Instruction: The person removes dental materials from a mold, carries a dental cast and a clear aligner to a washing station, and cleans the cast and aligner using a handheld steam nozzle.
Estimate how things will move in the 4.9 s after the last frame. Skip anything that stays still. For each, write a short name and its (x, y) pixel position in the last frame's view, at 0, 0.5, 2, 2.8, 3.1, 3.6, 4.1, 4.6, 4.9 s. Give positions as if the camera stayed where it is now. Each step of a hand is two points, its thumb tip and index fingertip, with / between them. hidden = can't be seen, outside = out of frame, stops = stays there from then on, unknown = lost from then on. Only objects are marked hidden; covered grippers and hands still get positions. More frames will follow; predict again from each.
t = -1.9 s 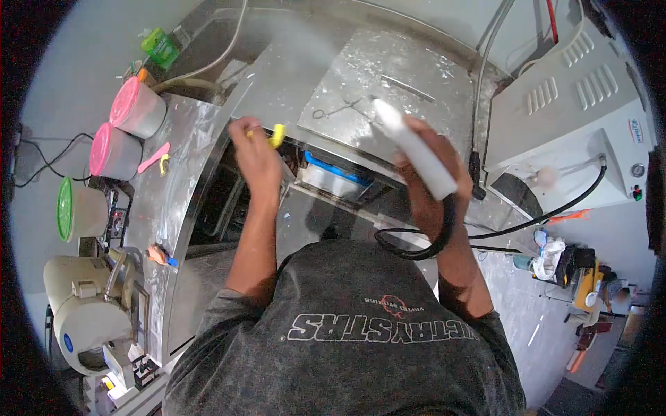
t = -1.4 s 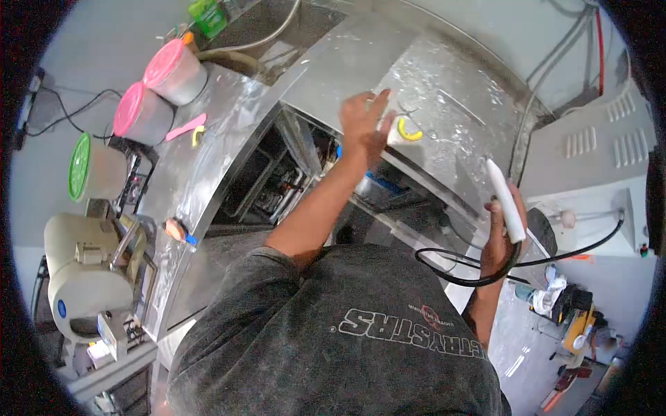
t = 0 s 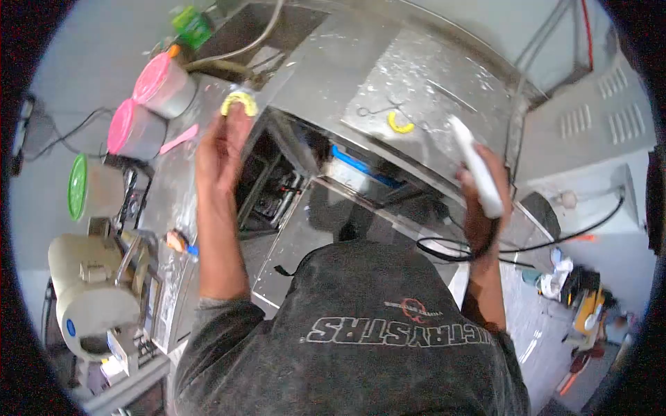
white steam nozzle with black hose: (477, 166) (461, 141) (466, 198) (464, 201) (463, 200) (467, 196) (493, 178) (500, 163) (490, 168)
yellow dental cast: (238, 101) (423, 128) (393, 107) (387, 104) (384, 104) (385, 109) (391, 108) (447, 162) (454, 177)
left hand: (216, 117)/(230, 106) (372, 132)/(389, 122) (361, 107)/(371, 102) (355, 106)/(364, 103) (353, 107)/(361, 104) (355, 110)/(363, 103) (367, 125)/(353, 102) (411, 175)/(401, 144) (425, 166)/(433, 148)
right hand: (463, 175)/(473, 150) (431, 158)/(455, 119) (439, 206)/(467, 162) (438, 207)/(464, 163) (441, 205)/(461, 160) (444, 200)/(464, 159) (461, 181)/(487, 143) (461, 180)/(490, 149) (454, 187)/(476, 152)

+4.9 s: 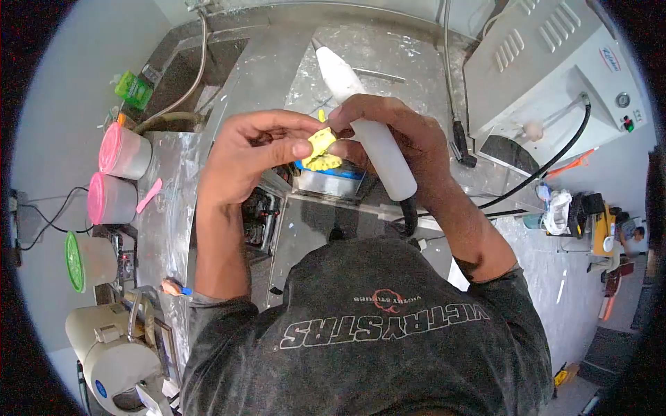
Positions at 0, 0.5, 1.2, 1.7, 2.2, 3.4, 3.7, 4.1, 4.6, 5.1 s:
white steam nozzle with black hose: (366, 125) (425, 143) (367, 149) (368, 148) (367, 156) (378, 159) (376, 154) (374, 157) (382, 152) (384, 149)
yellow dental cast: (321, 149) (303, 113) (288, 91) (287, 89) (285, 94) (284, 100) (282, 99) (284, 96) (283, 101) (284, 105)
left hand: (306, 150)/(316, 130) (286, 129)/(291, 113) (269, 110)/(278, 98) (260, 111)/(274, 96) (257, 118)/(271, 97) (256, 123)/(269, 94) (254, 119)/(266, 92) (259, 118)/(269, 94) (256, 120)/(267, 93) (257, 123)/(269, 94)
right hand: (338, 158)/(339, 116) (389, 149)/(400, 93) (352, 166)/(344, 96) (352, 166)/(345, 95) (348, 172)/(344, 99) (351, 172)/(354, 100) (349, 169)/(351, 96) (349, 173)/(347, 101) (351, 166)/(357, 97) (361, 154)/(360, 99)

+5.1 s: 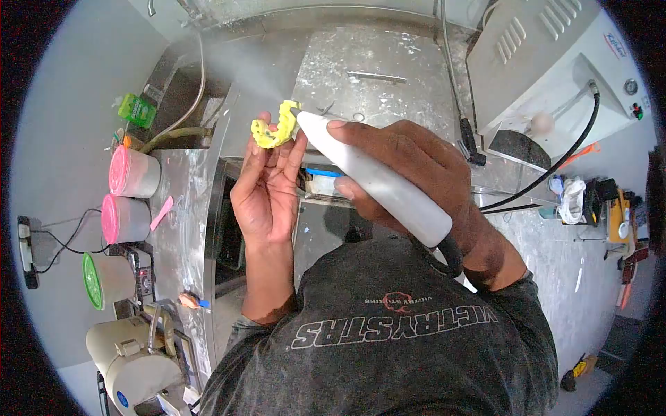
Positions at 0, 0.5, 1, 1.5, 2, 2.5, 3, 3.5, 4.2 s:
white steam nozzle with black hose: (375, 177) (372, 180) (354, 178) (352, 181) (349, 184) (346, 180) (384, 115) (348, 118) (355, 154)
yellow dental cast: (277, 128) (270, 129) (273, 128) (265, 127) (261, 125) (263, 126) (267, 146) (286, 156) (290, 117)
left hand: (251, 150)/(261, 117) (247, 151)/(249, 121) (266, 157)/(251, 133) (260, 159)/(245, 135) (258, 156)/(240, 133) (259, 158)/(241, 135) (244, 158)/(238, 124) (258, 148)/(302, 134) (282, 134)/(296, 128)
right hand: (353, 181)/(343, 128) (344, 187)/(338, 131) (331, 191)/(317, 127) (328, 197)/(316, 131) (330, 201)/(312, 136) (325, 198)/(309, 135) (334, 142)/(330, 96) (314, 141)/(316, 107) (344, 171)/(331, 118)

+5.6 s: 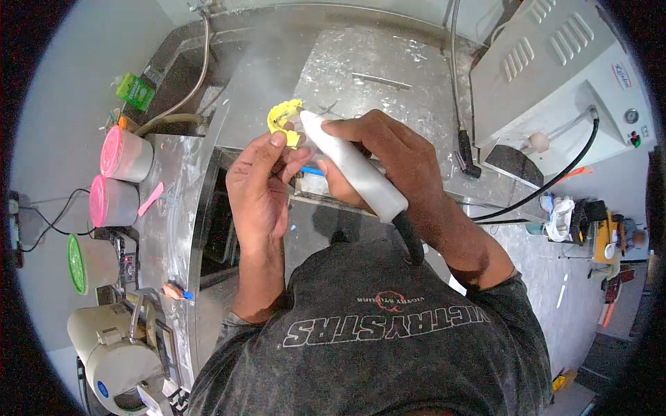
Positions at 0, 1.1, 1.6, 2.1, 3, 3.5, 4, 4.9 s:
white steam nozzle with black hose: (353, 166) (360, 182) (355, 188) (360, 176) (402, 175) (492, 200) (495, 207) (467, 173)
yellow dental cast: (283, 119) (276, 124) (276, 128) (276, 132) (254, 126) (376, 132) (385, 131) (385, 131)
left hand: (273, 137)/(285, 129) (266, 148)/(279, 131) (269, 156)/(277, 138) (270, 156)/(276, 139) (256, 155)/(242, 132) (371, 137)/(369, 131) (266, 148)/(261, 139) (170, 208)/(166, 213)
right hand: (338, 184)/(334, 127) (335, 187)/(337, 140) (325, 190)/(329, 146) (328, 176)/(340, 129) (371, 175)/(386, 127) (484, 193)/(494, 180) (486, 198)/(491, 178) (471, 179)/(475, 165)

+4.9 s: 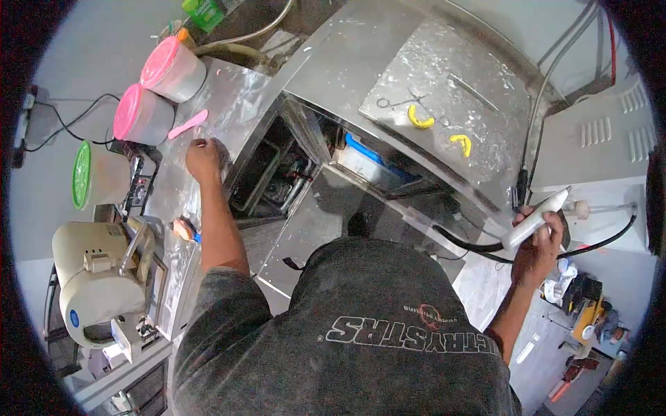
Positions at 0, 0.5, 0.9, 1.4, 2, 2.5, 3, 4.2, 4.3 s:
white steam nozzle with black hose: (536, 218) (511, 212) (506, 205) (521, 142) (545, 132) (476, 160) (497, 106) (458, 156) (457, 152)
clear dental aligner: (200, 136) (199, 137) (200, 131) (445, 135) (481, 105) (406, 47) (447, 82) (403, 49) (407, 51)
left hand: (210, 140)/(203, 144) (200, 145)/(193, 149) (206, 134)/(199, 131) (425, 153)/(424, 106) (441, 141)/(446, 105) (398, 69)/(380, 57) (423, 104)/(424, 87) (404, 97)/(392, 76) (405, 100)/(393, 78)
right hand: (538, 226)/(543, 215) (508, 216)/(534, 194) (498, 206)/(509, 183) (467, 160)/(467, 133) (516, 131)/(504, 112) (475, 122)/(454, 151) (485, 78)/(469, 100) (471, 94)/(428, 123) (468, 96)/(424, 122)

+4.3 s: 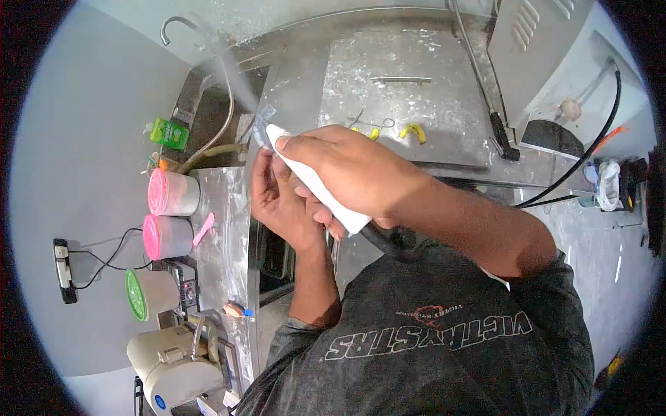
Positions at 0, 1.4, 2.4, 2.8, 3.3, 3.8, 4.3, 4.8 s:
white steam nozzle with black hose: (315, 180) (357, 138) (337, 141) (349, 145) (370, 117) (356, 110) (345, 182) (337, 183)
clear dental aligner: (263, 125) (255, 149) (270, 159) (280, 134) (297, 137) (292, 124) (275, 121) (271, 130)
left hand: (280, 160)/(272, 147) (250, 193)/(256, 165) (216, 192)/(253, 150) (297, 162)/(297, 135) (319, 157)/(311, 140) (273, 162)/(279, 148) (271, 149)/(276, 147) (271, 158)/(271, 153)
right hand: (278, 146)/(285, 174) (329, 103)/(319, 138) (308, 174)/(323, 170) (310, 158)/(319, 157) (322, 146)/(332, 138) (315, 139)/(322, 138) (315, 153)/(315, 187) (302, 146)/(310, 188)

